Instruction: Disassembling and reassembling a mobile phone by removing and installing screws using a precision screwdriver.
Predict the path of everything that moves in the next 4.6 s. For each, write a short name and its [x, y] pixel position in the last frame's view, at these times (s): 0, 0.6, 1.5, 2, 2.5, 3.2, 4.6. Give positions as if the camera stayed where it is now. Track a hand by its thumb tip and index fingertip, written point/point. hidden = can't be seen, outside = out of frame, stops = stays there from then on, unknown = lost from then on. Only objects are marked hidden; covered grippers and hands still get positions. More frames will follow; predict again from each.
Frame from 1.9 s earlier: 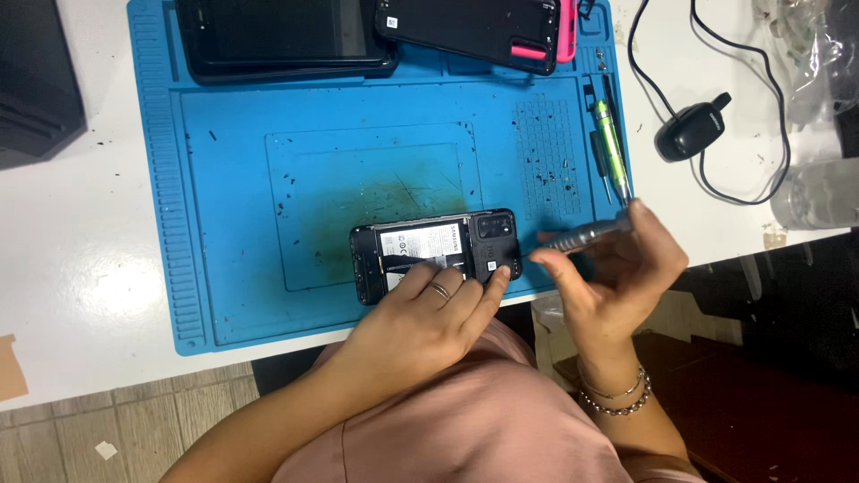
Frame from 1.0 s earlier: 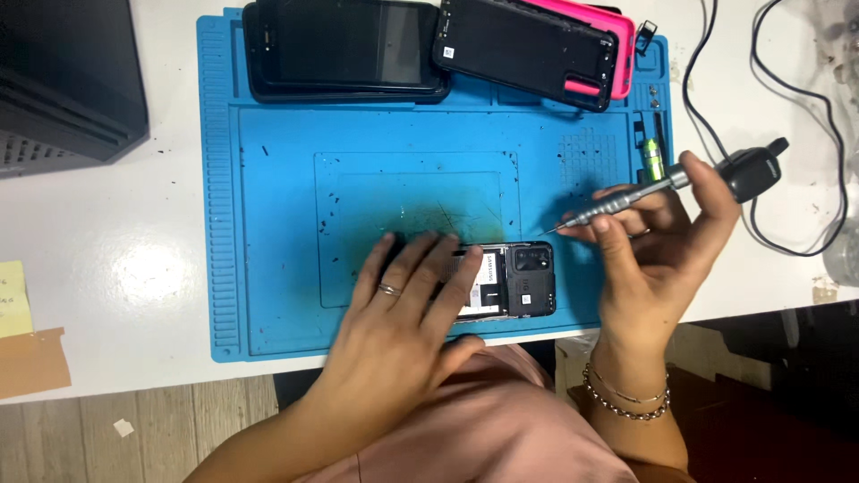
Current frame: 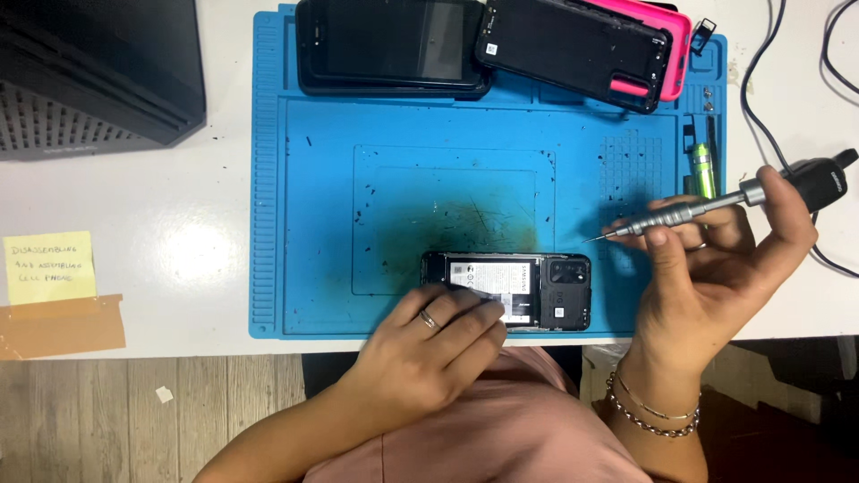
silver precision screwdriver: [682, 215] [655, 189] [607, 160] [668, 274] [674, 286] [701, 270] [650, 280]
left hand: [499, 335]/[497, 333] [535, 324]/[541, 280] [533, 328]/[538, 284] [540, 327]/[542, 286] [537, 324]/[546, 291] stops
right hand: [658, 222]/[769, 185] [626, 197]/[731, 145] [586, 172]/[674, 106] [647, 285]/[742, 237] [650, 295]/[752, 253] [683, 274]/[789, 242] [615, 291]/[711, 269]

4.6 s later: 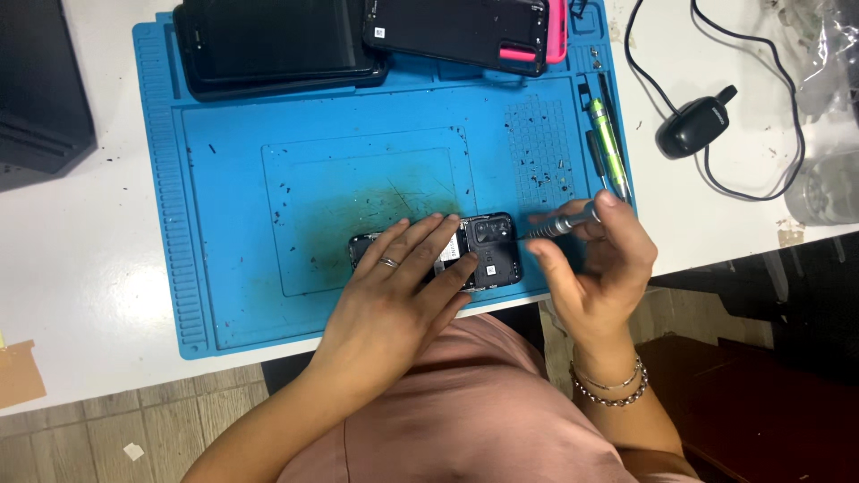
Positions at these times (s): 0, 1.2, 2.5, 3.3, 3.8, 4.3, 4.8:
silver precision screwdriver: [560, 225] [557, 226] [620, 209] [612, 210] [606, 207] [595, 209] [587, 199]
left hand: [470, 293]/[470, 259] [468, 292]/[472, 264] [476, 299]/[450, 297] [414, 322]/[438, 332] [439, 378]/[419, 380] [438, 382]/[421, 382] [442, 364]/[431, 365]
right hand: [535, 243]/[605, 203] [525, 242]/[600, 208] [592, 218]/[693, 173] [584, 217]/[684, 170] [584, 212]/[677, 170] [573, 215]/[662, 171] [568, 206]/[653, 159]

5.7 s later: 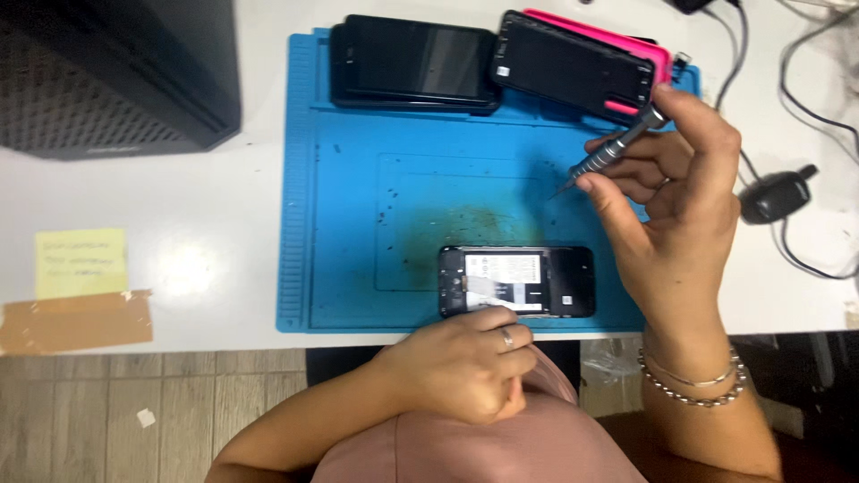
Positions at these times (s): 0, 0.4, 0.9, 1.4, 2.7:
silver precision screwdriver: [608, 153] [426, 123] [413, 128] [423, 123] [658, 218]
left hand: [529, 374]/[508, 374] [529, 372]/[499, 379] [527, 369]/[504, 373] [528, 371]/[501, 374] [594, 378]/[547, 358]
right hand: [580, 174]/[664, 99] [413, 144]/[438, 59] [404, 145]/[423, 67] [413, 147]/[434, 62] [644, 224]/[702, 184]

